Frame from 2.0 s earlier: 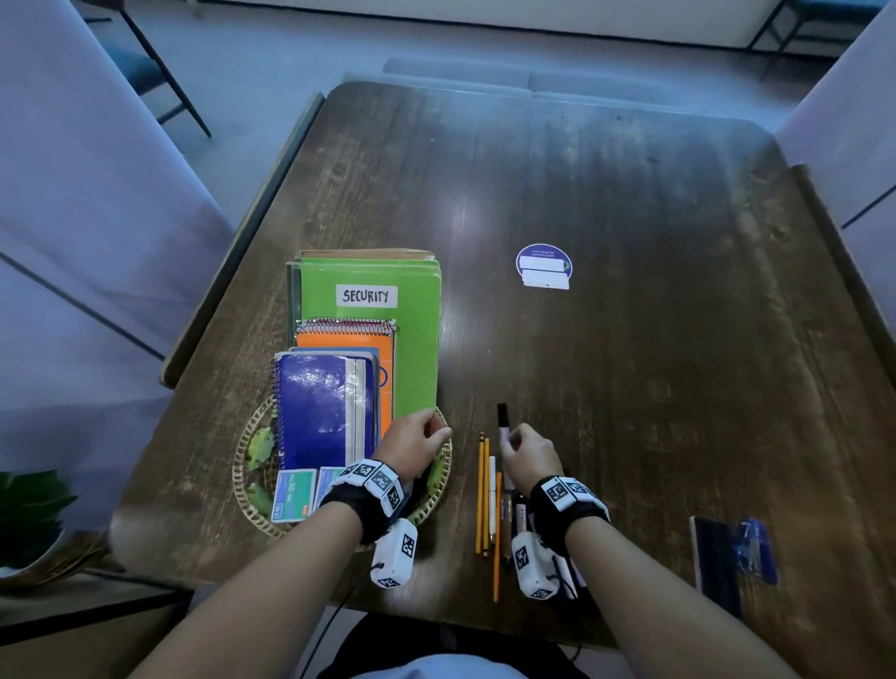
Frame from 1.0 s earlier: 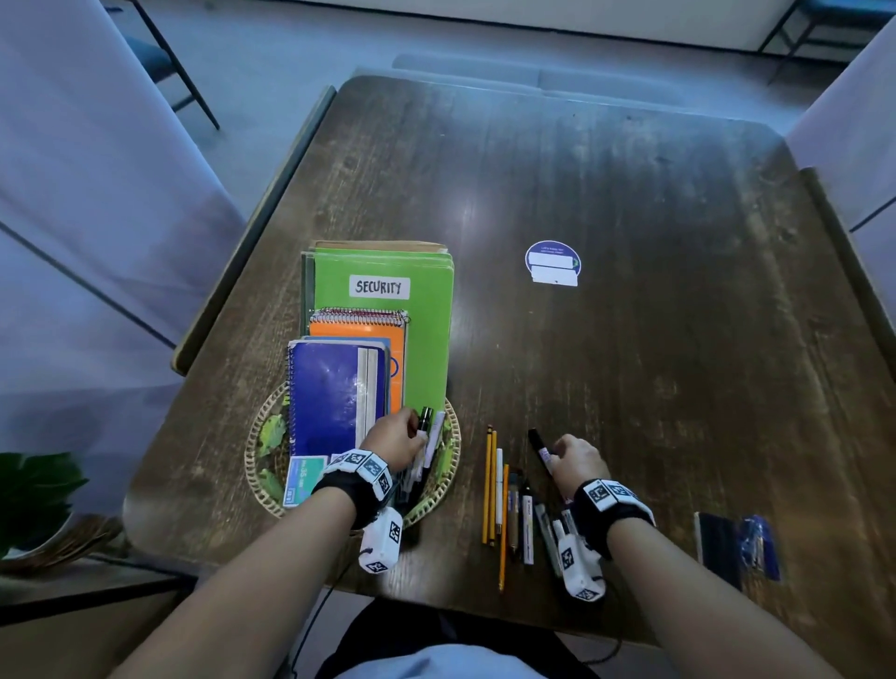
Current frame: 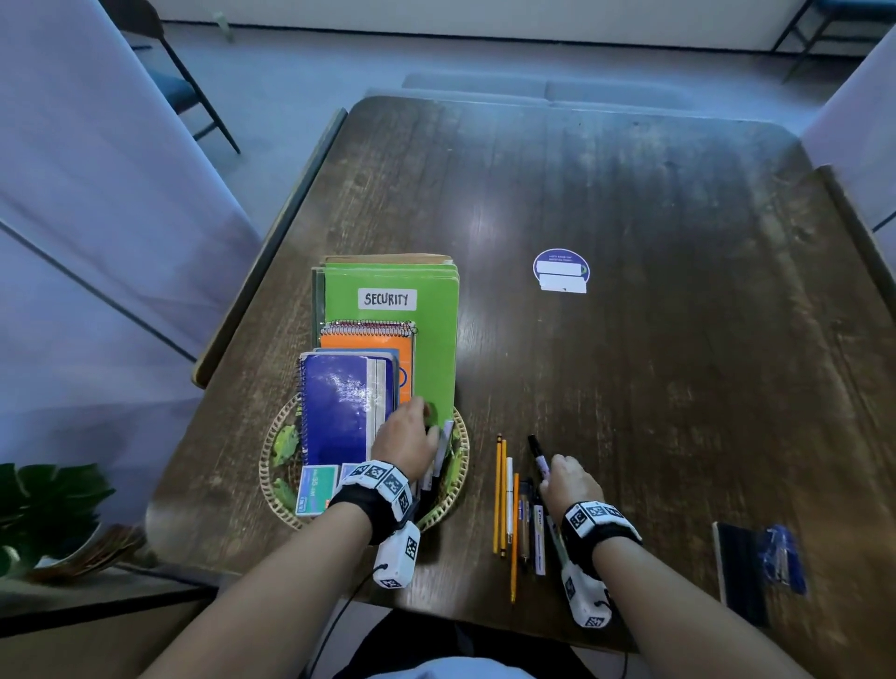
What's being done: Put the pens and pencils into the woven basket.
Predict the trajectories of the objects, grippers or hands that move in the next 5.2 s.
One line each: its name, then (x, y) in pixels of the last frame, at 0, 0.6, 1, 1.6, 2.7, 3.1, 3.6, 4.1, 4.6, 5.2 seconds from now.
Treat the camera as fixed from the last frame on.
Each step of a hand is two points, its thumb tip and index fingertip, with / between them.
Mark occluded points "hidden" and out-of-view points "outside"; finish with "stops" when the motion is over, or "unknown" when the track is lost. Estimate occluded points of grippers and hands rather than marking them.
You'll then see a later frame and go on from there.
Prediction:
white marker with black cap: (543, 466) (449, 438) (434, 457) (439, 444) (428, 472) stops
white marker with pointed black cap: hidden hidden hidden (573, 493) (443, 433) (430, 454) (435, 456) (435, 464) stops
white marker with black cap: (597, 512) (597, 512) (597, 512) (597, 512) (597, 512) (596, 507) (594, 502) (574, 486) (455, 450) (439, 457)
left hand: (435, 423)/(428, 418) (461, 424)/(453, 423) (445, 446)/(434, 445) (449, 450)/(431, 437) (451, 422)/(441, 433) (440, 443)/(430, 442) (432, 454)/(423, 449) (439, 452)/(420, 440) (459, 429)/(450, 436) (446, 441)/(438, 443)
right hand: (545, 475)/(551, 472) (459, 440)/(460, 439) (528, 468)/(525, 473) (582, 503)/(588, 503) (464, 445)/(462, 447) (533, 455)/(528, 459) (591, 492)/(613, 503) (578, 490)/(580, 496) (460, 445)/(462, 437) (529, 473)/(525, 469)

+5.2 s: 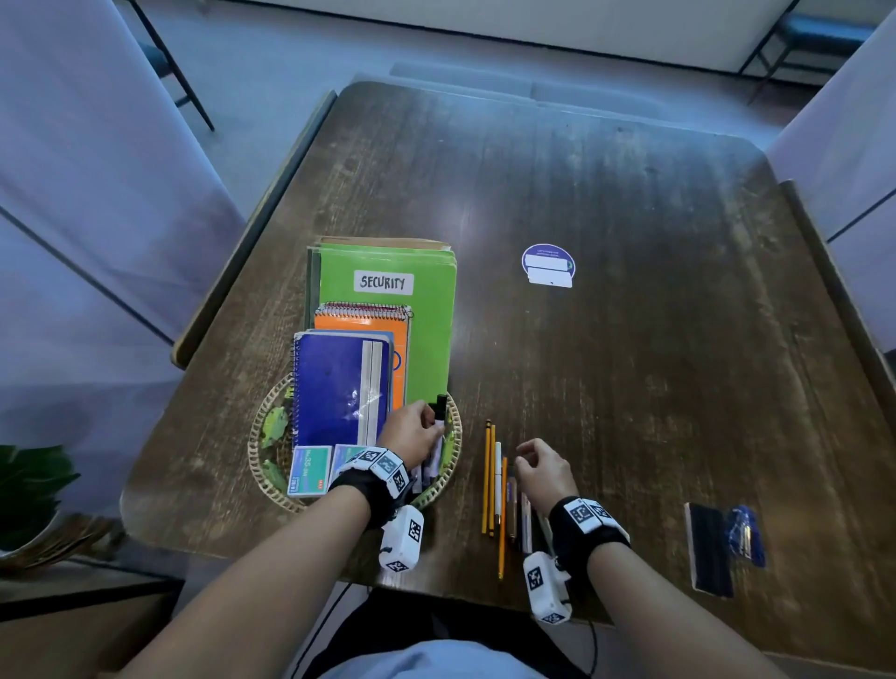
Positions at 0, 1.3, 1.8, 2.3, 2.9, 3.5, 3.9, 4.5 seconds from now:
slim white marker with black tip: (526, 518) (518, 484) (439, 422) (422, 432) hidden hidden hidden hidden
black marker with silver end: (568, 534) (568, 534) (568, 534) (568, 534) (568, 534) (564, 503) (500, 445) (421, 442)
left hand: (441, 424)/(433, 426) (453, 431)/(450, 436) (455, 427)/(445, 429) (431, 438)/(422, 425) (455, 434)/(445, 425) (509, 456)/(504, 451) (513, 452)/(508, 442) (437, 442)/(419, 433)
right hand: (520, 456)/(517, 452) (519, 465)/(523, 466) (442, 410)/(445, 409) (526, 455)/(523, 457) (574, 502)/(577, 502) (566, 495)/(569, 497) (506, 435)/(506, 432) (497, 464)/(496, 466)

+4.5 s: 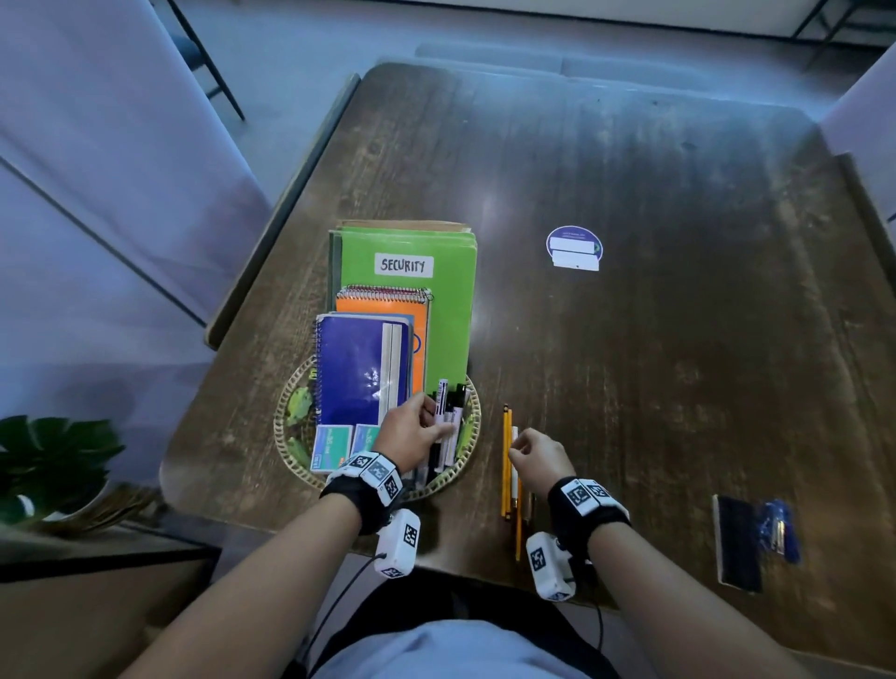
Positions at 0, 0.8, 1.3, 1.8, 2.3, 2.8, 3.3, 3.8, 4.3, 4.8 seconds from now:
gray marker with black cap: (566, 518) (566, 518) (566, 492) (487, 409) (438, 412) (445, 419) (450, 412) hidden hidden hidden
thick white marker: (582, 530) (582, 530) hidden hidden hidden hidden (594, 490) (489, 408) (463, 417) (467, 430)
left hand: (454, 424)/(436, 415) (447, 419)/(431, 405) (460, 415)/(456, 406) (496, 415)/(487, 409) (453, 413)/(436, 404) (456, 431)/(435, 415) (465, 414)/(449, 409) (498, 426)/(484, 415) (462, 424)/(460, 414) (458, 441)/(448, 456)
right hand: (514, 448)/(513, 450) (566, 474)/(573, 473) (559, 469)/(568, 465) (483, 386)/(491, 386) (533, 434)/(535, 432) (612, 501)/(629, 482) (591, 479)/(596, 473) (483, 394)/(495, 389) (482, 411)/(489, 415) (541, 477)/(548, 473)

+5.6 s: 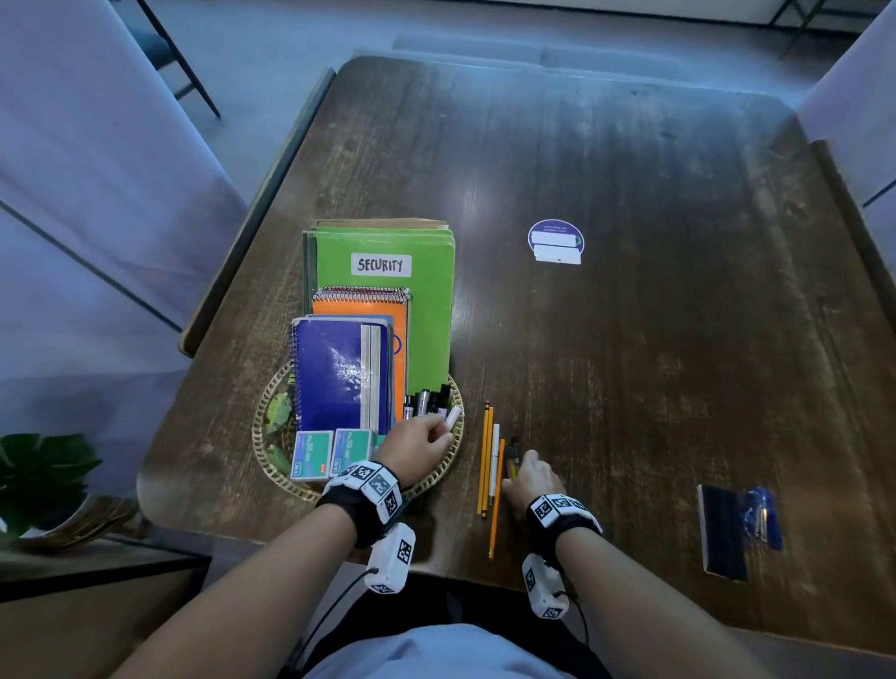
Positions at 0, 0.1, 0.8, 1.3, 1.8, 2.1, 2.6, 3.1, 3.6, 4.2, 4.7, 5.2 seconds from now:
brown pen with gray cap: (512, 468) (513, 466) (444, 405) (405, 423) (408, 436) hidden hidden hidden hidden hidden hidden hidden
thin white pen: (494, 462) (494, 462) (494, 462) (494, 462) (494, 462) (493, 460) (462, 412) (424, 419) (421, 430) hidden hidden hidden
orange pencil: (497, 498) (497, 498) (497, 498) (497, 498) (497, 498) (497, 498) (497, 498) (497, 498) (498, 501) (479, 439) (432, 406) (419, 416)
left hand: (451, 433)/(448, 445) (449, 433)/(446, 445) (447, 399)/(442, 402) (409, 410)/(401, 417) (422, 413)/(413, 414) (414, 422)/(410, 426) (456, 413)/(451, 410) (438, 414)/(419, 419) (430, 428)/(410, 432) (452, 420)/(443, 427) (448, 405)/(436, 409) (435, 413)/(421, 406)
right hand: (509, 480)/(523, 467) (511, 478)/(523, 466) (441, 419)/(442, 407) (501, 431)/(500, 432) (497, 445)/(500, 446) (494, 439)/(500, 445) (463, 393)/(469, 398) (495, 422)/(499, 430) (499, 478)/(507, 479) (483, 418)/(489, 426) (454, 385)/(458, 395) (490, 436)/(490, 440)

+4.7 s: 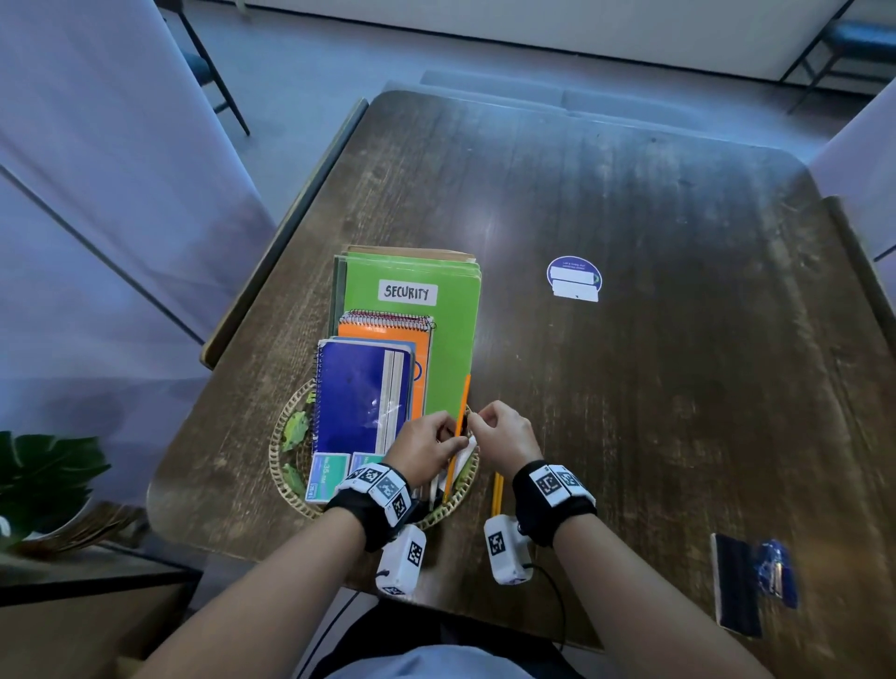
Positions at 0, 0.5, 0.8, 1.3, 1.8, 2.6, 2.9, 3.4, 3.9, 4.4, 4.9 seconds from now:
yellow pencil: (500, 489) (500, 489) (500, 489) (505, 488) (476, 445) (449, 447) stops
yellow pencil with eraser: (496, 487) (496, 487) (496, 487) (496, 487) (496, 487) (496, 487) (496, 487) (496, 487) (496, 452) (418, 439) (412, 449)
left hand: (468, 436)/(456, 439) (453, 443)/(439, 435) (441, 439)/(428, 438) (432, 444)/(428, 449) (450, 437)/(448, 442) (439, 448)/(435, 447) (438, 446)/(431, 447) (443, 451)/(438, 456) (444, 437)/(445, 443) (426, 428)/(417, 436) (413, 444)/(410, 438)
right hand: (475, 416)/(478, 427) (505, 469)/(505, 473) (502, 488)/(506, 498) (507, 490)/(508, 502) (479, 443)/(483, 454) (459, 443)/(452, 453) (452, 447)/(446, 453) (497, 479)/(507, 485) (495, 459)/(499, 465) (444, 444)/(444, 449) (535, 479)/(533, 481)

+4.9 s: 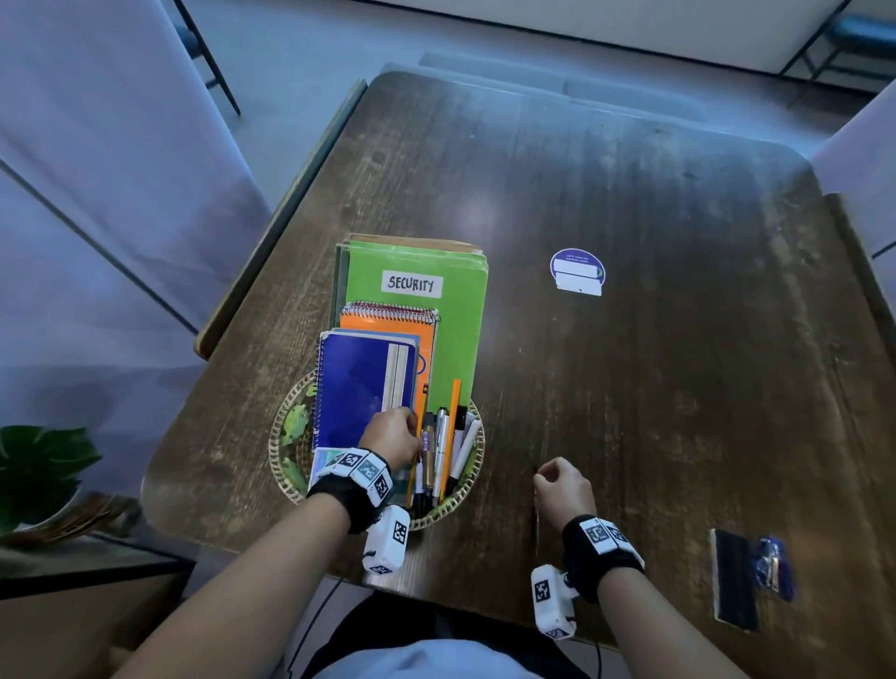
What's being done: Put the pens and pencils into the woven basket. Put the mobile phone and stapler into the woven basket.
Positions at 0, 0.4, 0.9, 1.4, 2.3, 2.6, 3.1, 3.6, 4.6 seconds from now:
thin dark pen: (536, 525) (541, 498) (465, 443) (423, 435) hidden hidden hidden hidden hidden
black mobile phone: (734, 578) (734, 578) (734, 578) (734, 578) (734, 578) (734, 578) (734, 578) (744, 570) (675, 524)
left hand: (418, 439)/(414, 433) (419, 434)/(410, 432) (449, 425)/(450, 429) (429, 424)/(423, 424) (475, 439)/(476, 427) (523, 467)/(527, 443) (693, 541)/(696, 516) (708, 573)/(746, 545) (665, 519)/(664, 509)
right hand: (540, 475)/(538, 477) (539, 509)/(548, 507) (470, 443)/(470, 443) (463, 439)/(457, 440) (502, 458)/(506, 446) (542, 475)/(551, 458) (717, 568)/(734, 553) (726, 604)/(745, 573) (700, 550)/(697, 508)

